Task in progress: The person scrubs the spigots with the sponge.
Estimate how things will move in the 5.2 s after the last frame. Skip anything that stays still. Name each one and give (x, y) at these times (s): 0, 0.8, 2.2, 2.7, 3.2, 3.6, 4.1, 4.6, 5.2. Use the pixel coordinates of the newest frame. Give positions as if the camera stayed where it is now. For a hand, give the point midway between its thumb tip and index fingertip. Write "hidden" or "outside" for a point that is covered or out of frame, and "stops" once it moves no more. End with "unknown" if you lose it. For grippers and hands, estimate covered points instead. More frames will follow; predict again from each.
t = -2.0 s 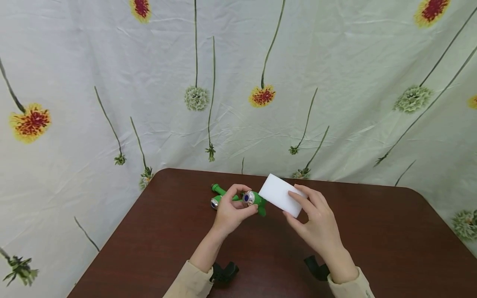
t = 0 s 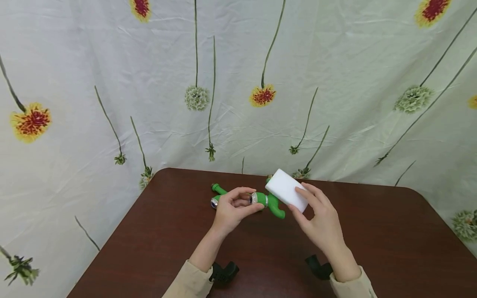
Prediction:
green spigot with chrome knob: (268, 202) (258, 202) (257, 195) (256, 194) (239, 184) (222, 182) (206, 185) (196, 189) (192, 194)
left hand: (249, 199) (247, 194) (248, 198) (246, 196) (228, 185) (209, 177) (193, 183) (182, 191) (177, 196)

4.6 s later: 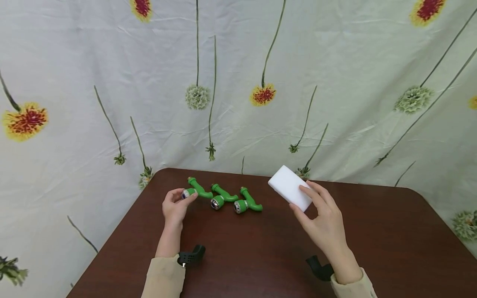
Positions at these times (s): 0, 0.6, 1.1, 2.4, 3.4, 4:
green spigot with chrome knob: (223, 197) (223, 197) (223, 197) (224, 196) (224, 189) (240, 185)
left hand: (181, 192) (176, 196) (177, 197) (208, 199) (208, 193) (220, 188)

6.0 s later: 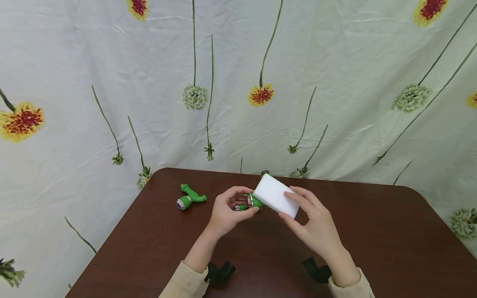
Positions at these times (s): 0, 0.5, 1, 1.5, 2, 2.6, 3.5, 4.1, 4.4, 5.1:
white sponge: (277, 196) (292, 187) (297, 187) (282, 196) (286, 192) (287, 192) (285, 195) (285, 194) (277, 197) (276, 198)
right hand: (275, 204) (287, 196) (291, 196) (279, 203) (282, 200) (283, 200) (280, 204) (281, 202) (274, 207) (274, 205)

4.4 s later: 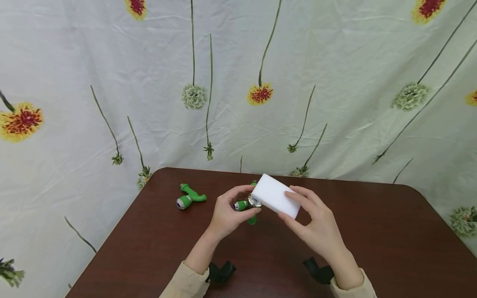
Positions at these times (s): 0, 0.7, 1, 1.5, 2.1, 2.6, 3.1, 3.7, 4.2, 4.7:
white sponge: (277, 196) (276, 197) (277, 195) (282, 193) (281, 195) (281, 194) stops
right hand: (274, 206) (274, 204) (274, 204) (279, 201) stops

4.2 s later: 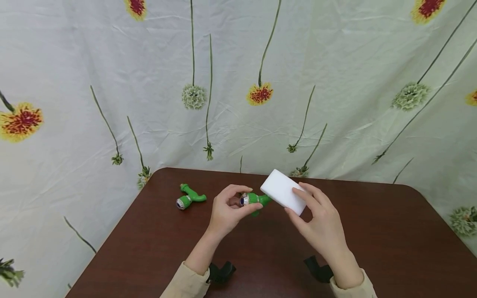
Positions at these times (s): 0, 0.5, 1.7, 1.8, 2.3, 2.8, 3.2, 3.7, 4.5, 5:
white sponge: (284, 192) (283, 191) (275, 196) (281, 192) (271, 199) (277, 194) (290, 187) (278, 195) (295, 186) (291, 189)
green spigot with chrome knob: (257, 199) (257, 200) (263, 208) (266, 205) (260, 208) (265, 206) (269, 200) (261, 201) (261, 190) (258, 187)
left hand: (246, 200) (246, 200) (248, 203) (248, 205) (247, 207) (248, 207) (245, 206) (245, 203) (239, 198) (237, 195)
right hand: (281, 200) (280, 200) (273, 203) (278, 201) (269, 207) (274, 203) (284, 197) (276, 203) (290, 195) (287, 198)

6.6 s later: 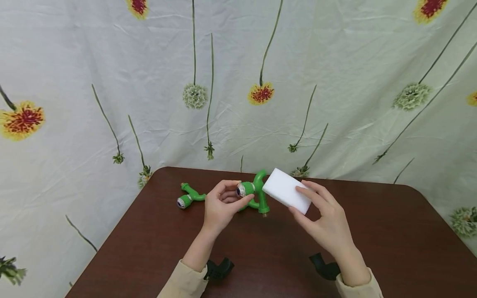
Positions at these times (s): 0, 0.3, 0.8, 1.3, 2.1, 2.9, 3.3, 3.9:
white sponge: (287, 191) (285, 191) (284, 192) (283, 192) (270, 200) (286, 188) (273, 197) (280, 194)
green spigot with chrome knob: (256, 189) (256, 189) (252, 193) (250, 194) (245, 196) (253, 199) stops
left hand: (237, 190) (237, 190) (239, 190) (241, 194) (242, 197) stops
right hand: (284, 199) (281, 200) (280, 200) (279, 201) (268, 207) (280, 198) (271, 205) (276, 203)

